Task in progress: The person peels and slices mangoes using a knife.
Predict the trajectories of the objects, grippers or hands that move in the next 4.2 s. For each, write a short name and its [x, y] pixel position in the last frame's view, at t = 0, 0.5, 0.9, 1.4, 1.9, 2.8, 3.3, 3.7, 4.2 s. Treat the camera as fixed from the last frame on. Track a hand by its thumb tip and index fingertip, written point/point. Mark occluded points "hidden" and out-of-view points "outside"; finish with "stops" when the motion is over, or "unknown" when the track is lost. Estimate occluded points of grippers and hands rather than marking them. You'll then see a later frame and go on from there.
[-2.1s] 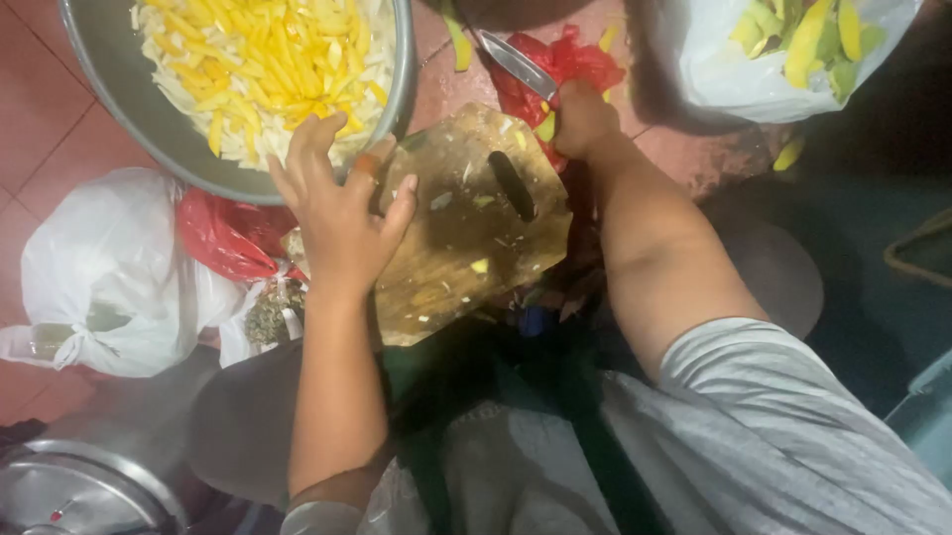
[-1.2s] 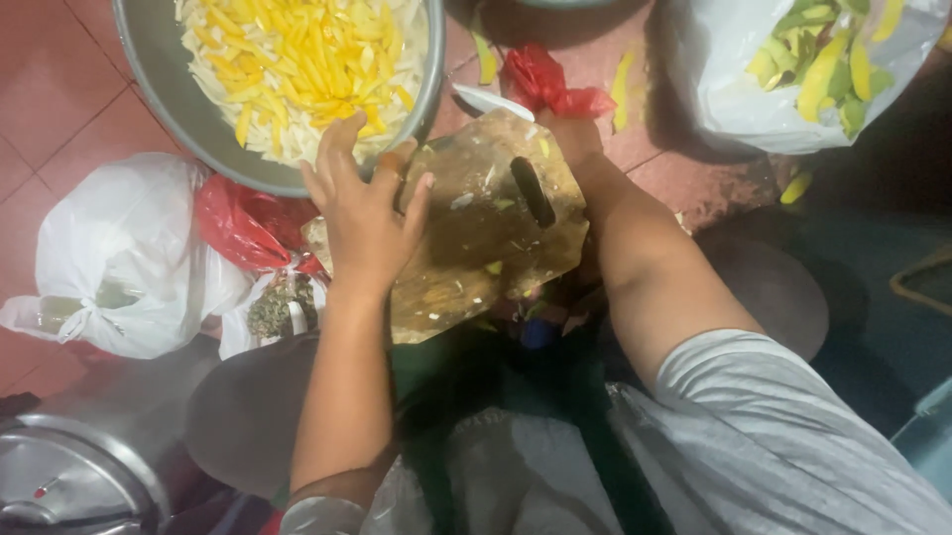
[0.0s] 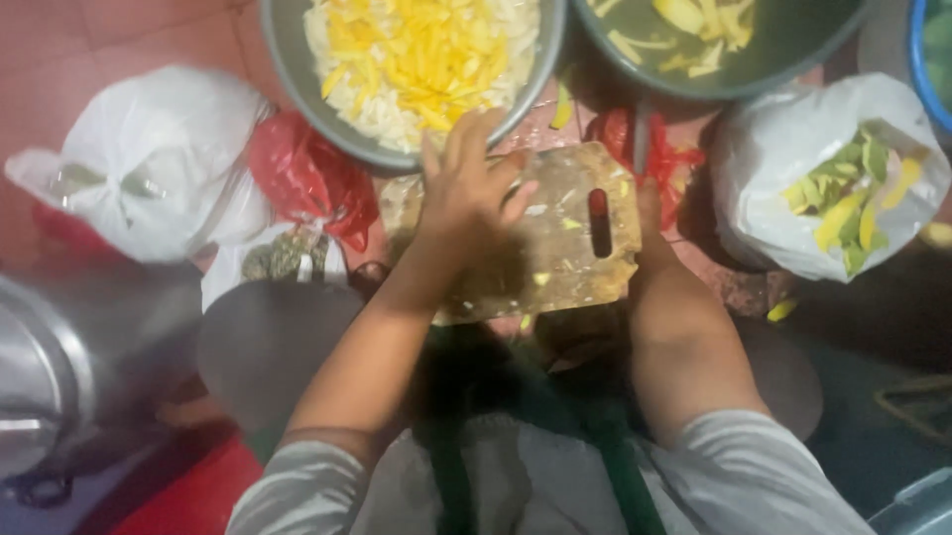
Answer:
red-handled knife: [641, 146] [701, 169] [780, 199] [777, 81] [596, 141] [459, 253] [447, 246] [448, 247] [462, 244]
mango: hidden hidden [704, 164] [694, 56] [438, 191] [438, 191] [453, 193] [476, 199] [454, 225]
small crumpled red plastic bag: [649, 155] [640, 135] [641, 201] [590, 192] [481, 172] stops
left hand: [531, 192]/[522, 160] [518, 191]/[509, 164] [553, 190]/[549, 165] [573, 154]/[551, 90] [393, 169]/[427, 144] [384, 156]/[420, 159] [406, 164]/[430, 162] [439, 175]/[457, 179] [419, 190]/[433, 180]
right hand: [650, 177]/[621, 175] [639, 164]/[660, 165] [691, 176]/[695, 161] [683, 98]/[742, 35] [564, 175]/[578, 169] [483, 272]/[467, 213] [477, 265]/[481, 211] [479, 271]/[477, 220] [507, 272]/[504, 229]

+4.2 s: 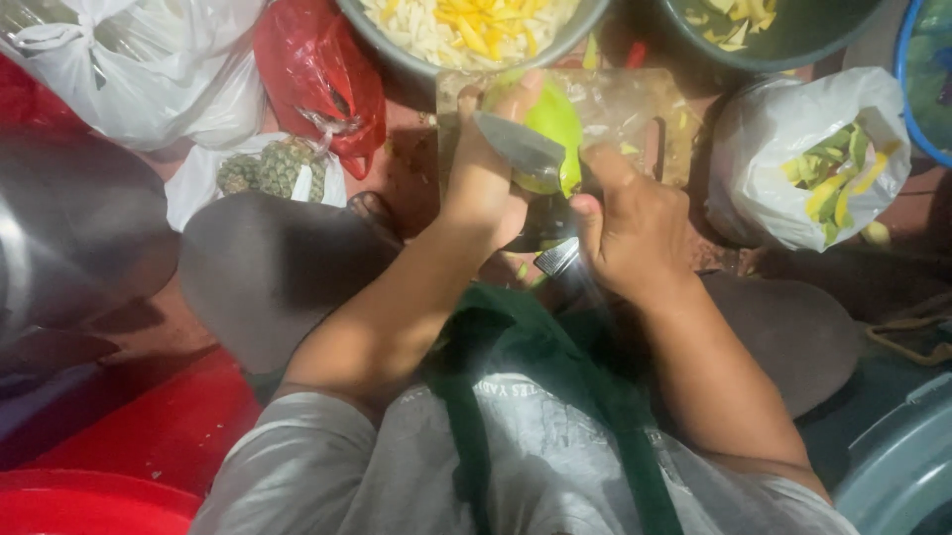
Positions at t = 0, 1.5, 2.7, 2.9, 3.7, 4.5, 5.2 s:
red-handled knife: [541, 153] [540, 164] [529, 151] [538, 148] [565, 136] [573, 138] [584, 138]
mango: [538, 131] [541, 153] [536, 156] [542, 165] [555, 175] [557, 171] [545, 186]
left hand: [524, 82]/[526, 81] [518, 94]/[547, 106] [506, 97]/[540, 107] [509, 115]/[539, 117] [541, 128]/[558, 121] [554, 159]/[559, 134] [559, 182]/[559, 151]
right hand: [577, 190]/[592, 145] [590, 194]/[588, 152] [587, 196]/[589, 142] [588, 191]/[594, 145] [608, 178]/[606, 133] [620, 184]/[616, 125] [623, 181]/[612, 134]

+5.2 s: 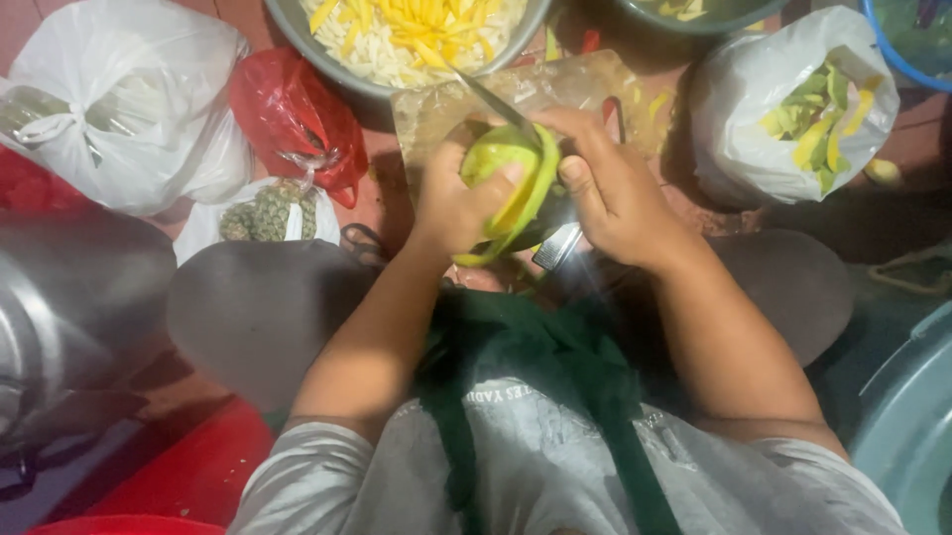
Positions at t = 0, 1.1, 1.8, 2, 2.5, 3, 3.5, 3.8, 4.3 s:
red-handled knife: [518, 122] [792, 104] [724, 84] [710, 80] [682, 71] [601, 114] [444, 197] [443, 196] [435, 180]
mango: [503, 175] [485, 174] [471, 146] [468, 160] [492, 151] [483, 127] [421, 122] [440, 133] [443, 141]
white plastic bag of peels: [793, 107] [793, 107] [801, 114] [793, 118] [756, 109] [651, 119] stops
left hand: [514, 169]/[510, 138] [465, 150]/[493, 121] [440, 107]/[486, 101] [438, 124]/[481, 118] [460, 108]/[509, 111] [430, 76]/[486, 73] [360, 83]/[402, 79] [385, 102]/[420, 94] [400, 105]/[402, 107]
right hand: [565, 156]/[547, 111] [891, 27]/[868, 72] [746, 74]/[763, 90] [724, 91]/[759, 103] [667, 92]/[667, 100] [653, 77]/[657, 41] [473, 216]/[451, 161] [470, 212]/[461, 171] [470, 198]/[473, 168]

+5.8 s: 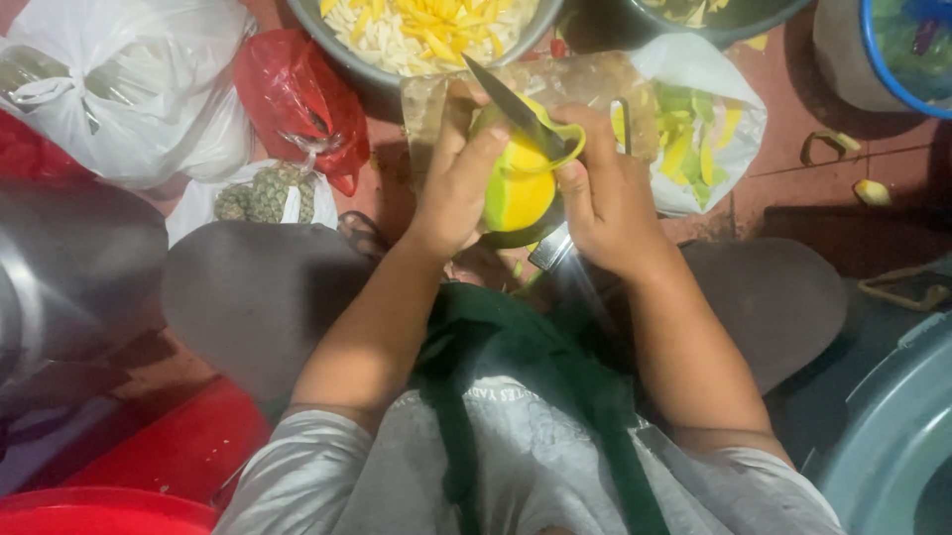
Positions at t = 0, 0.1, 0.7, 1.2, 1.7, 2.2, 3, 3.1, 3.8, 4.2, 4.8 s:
red-handled knife: [537, 128] [537, 125] [545, 79] [708, 116] [548, 151] [595, 83] [776, 57] [742, 72] [495, 181] [492, 160] [509, 160]
mango: [515, 172] [516, 170] [531, 167] [524, 143] [518, 147] [539, 158] [506, 141] [504, 135] [485, 114] [510, 118] [503, 125]
left hand: [499, 130]/[493, 96] [495, 128]/[489, 98] [536, 142]/[534, 104] [487, 94]/[521, 87] [483, 94]/[507, 89] [512, 110]/[529, 113] [470, 94]/[501, 86] [466, 91]/[503, 89] [443, 77]/[473, 77] [482, 93]/[486, 90] [484, 92]/[474, 62]
right hand: [561, 158]/[561, 114] [570, 166]/[560, 113] [587, 141]/[573, 111] [742, 96]/[683, 90] [568, 178]/[569, 113] [609, 92]/[679, 47] [721, 95]/[766, 50] [709, 99]/[706, 68] [519, 201]/[514, 141] [525, 187]/[533, 151] [559, 189]/[552, 138]

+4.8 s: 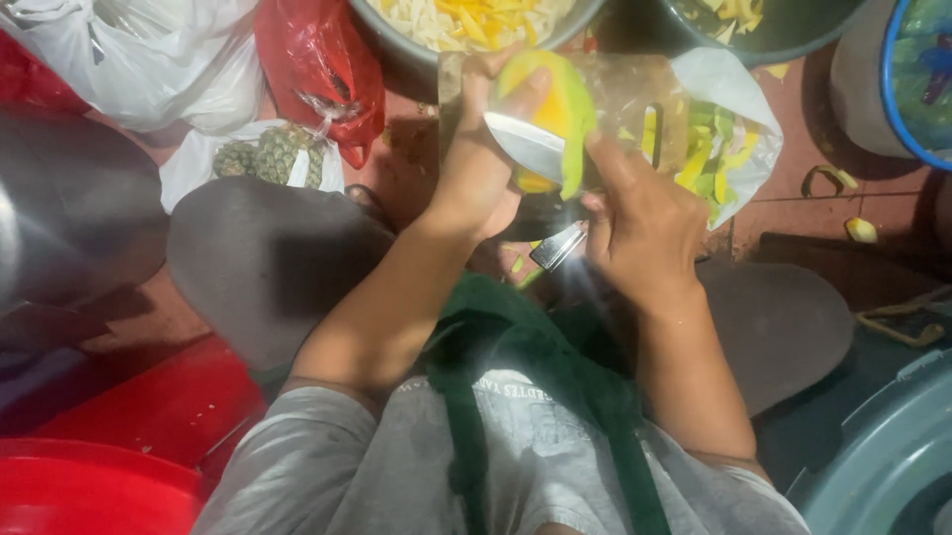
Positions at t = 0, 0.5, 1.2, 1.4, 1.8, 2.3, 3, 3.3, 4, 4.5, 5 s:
red-handled knife: [546, 155] [563, 146] [597, 139] [593, 129] [604, 106] [663, 84] [607, 144] [586, 118] [572, 128] [551, 173] [524, 181]
mango: [543, 119] [556, 141] [559, 158] [560, 160] [572, 175] [589, 209] [553, 145] [558, 181] [560, 181] [530, 106] [521, 107]
left hand: [532, 82]/[522, 51] [550, 109]/[542, 58] [550, 139]/[539, 87] [553, 143]/[552, 85] [576, 157]/[564, 113] [585, 180]/[599, 143] [524, 89]/[550, 76] [539, 116]/[559, 104] [554, 133]/[560, 111] [487, 75]/[525, 71] [489, 51]/[525, 81]
right hand: [591, 191]/[596, 138] [599, 182]/[607, 135] [621, 175]/[622, 120] [626, 178]/[622, 123] [635, 164]/[618, 118] [690, 121]/[652, 124] [643, 171]/[644, 123] [605, 161]/[608, 111] [594, 160]/[607, 119] [578, 190]/[596, 137] [549, 202]/[552, 143]

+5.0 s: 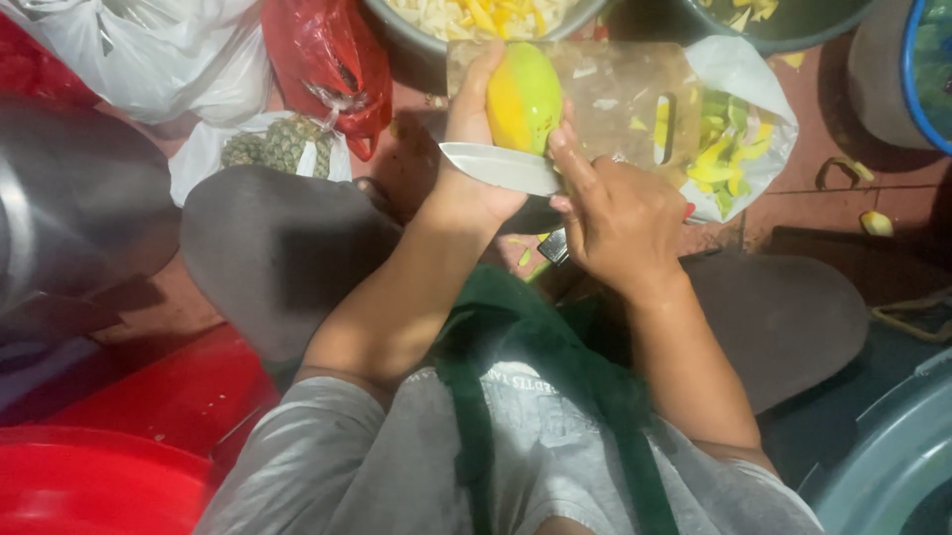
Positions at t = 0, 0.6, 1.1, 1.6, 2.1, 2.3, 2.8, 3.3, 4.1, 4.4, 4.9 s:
red-handled knife: [527, 174] [549, 170] [524, 179] [525, 167] [547, 154] [544, 159] [562, 131] [578, 135] [577, 127] [587, 113] [709, 73]
mango: [524, 100] [522, 105] [525, 107] [537, 110] [544, 119] [540, 118] [554, 139] [554, 151] [565, 163] [568, 164] [595, 181]
left hand: [491, 43]/[528, 73] [484, 55]/[527, 77] [490, 51]/[535, 80] [507, 66]/[537, 85] [537, 77]/[527, 75] [525, 78]/[515, 70] [542, 109]/[529, 66] [550, 133]/[543, 74] [564, 133]/[576, 100] [565, 129]/[589, 114] [593, 145]/[611, 131]
right hand: [552, 195]/[554, 135] [587, 183]/[602, 128] [550, 195]/[549, 141] [575, 190]/[562, 146] [582, 181]/[597, 137] [586, 186]/[602, 129] [608, 176]/[616, 136] [618, 179]/[624, 125] [611, 171]/[632, 113] [628, 167]/[634, 119] [725, 126]/[667, 137]

